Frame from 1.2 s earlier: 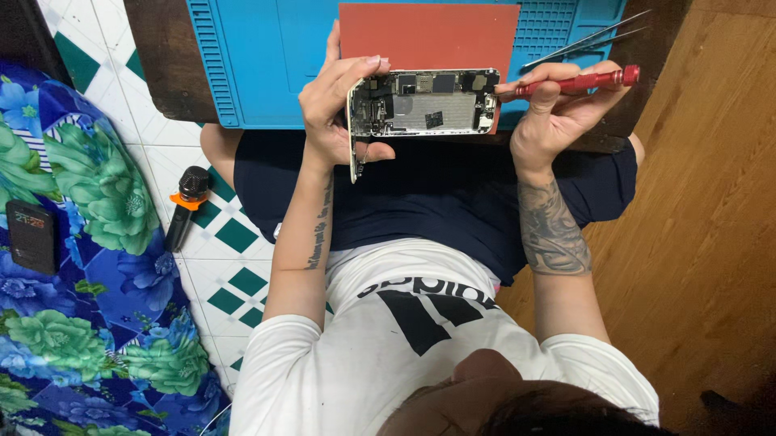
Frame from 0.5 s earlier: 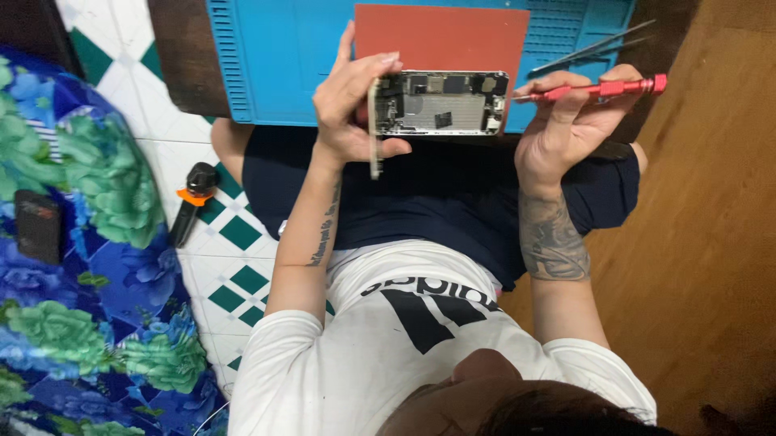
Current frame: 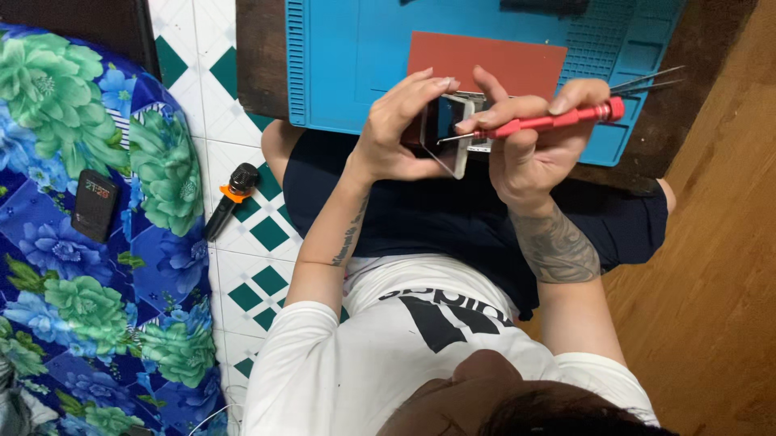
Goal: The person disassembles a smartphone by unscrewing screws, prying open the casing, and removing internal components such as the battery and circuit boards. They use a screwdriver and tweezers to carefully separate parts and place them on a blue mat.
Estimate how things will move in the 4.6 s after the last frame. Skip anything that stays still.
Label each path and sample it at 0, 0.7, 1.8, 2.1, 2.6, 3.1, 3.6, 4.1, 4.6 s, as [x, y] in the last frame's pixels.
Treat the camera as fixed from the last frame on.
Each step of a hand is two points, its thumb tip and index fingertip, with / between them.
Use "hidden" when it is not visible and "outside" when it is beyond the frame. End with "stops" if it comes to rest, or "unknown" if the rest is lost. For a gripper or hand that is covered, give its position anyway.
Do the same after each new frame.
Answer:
red precision screwdriver: [543, 122] [537, 134] [525, 139] [524, 138] [524, 138] [524, 137] [528, 145] [522, 141] [707, 140]
left hand: [460, 170]/[442, 89] [443, 135]/[428, 132] [439, 132]/[428, 126] [440, 131]/[412, 118] [426, 138]/[421, 126] [422, 134]/[428, 125] [429, 136]/[433, 126] [432, 158]/[422, 111] [459, 143]/[457, 91]
right hand: [526, 133]/[554, 113] [513, 142]/[549, 124] [501, 139]/[537, 134] [500, 137]/[536, 132] [498, 138]/[533, 132] [498, 139]/[534, 130] [497, 143]/[534, 135] [493, 141]/[529, 127] [693, 149]/[774, 126]

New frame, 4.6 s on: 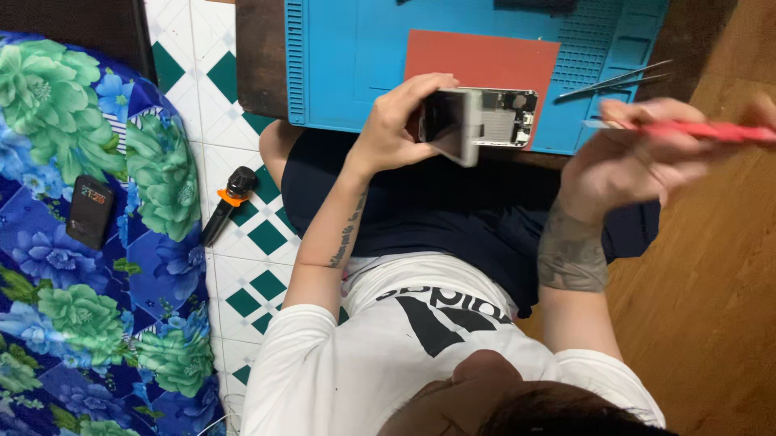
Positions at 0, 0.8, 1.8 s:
red precision screwdriver: [691, 130] [591, 116] [556, 108]
left hand: [455, 139]/[453, 87] [444, 127]/[433, 85] [446, 129]/[434, 84]
right hand: [678, 137]/[753, 114] [575, 115]/[648, 112] [537, 113]/[571, 102]

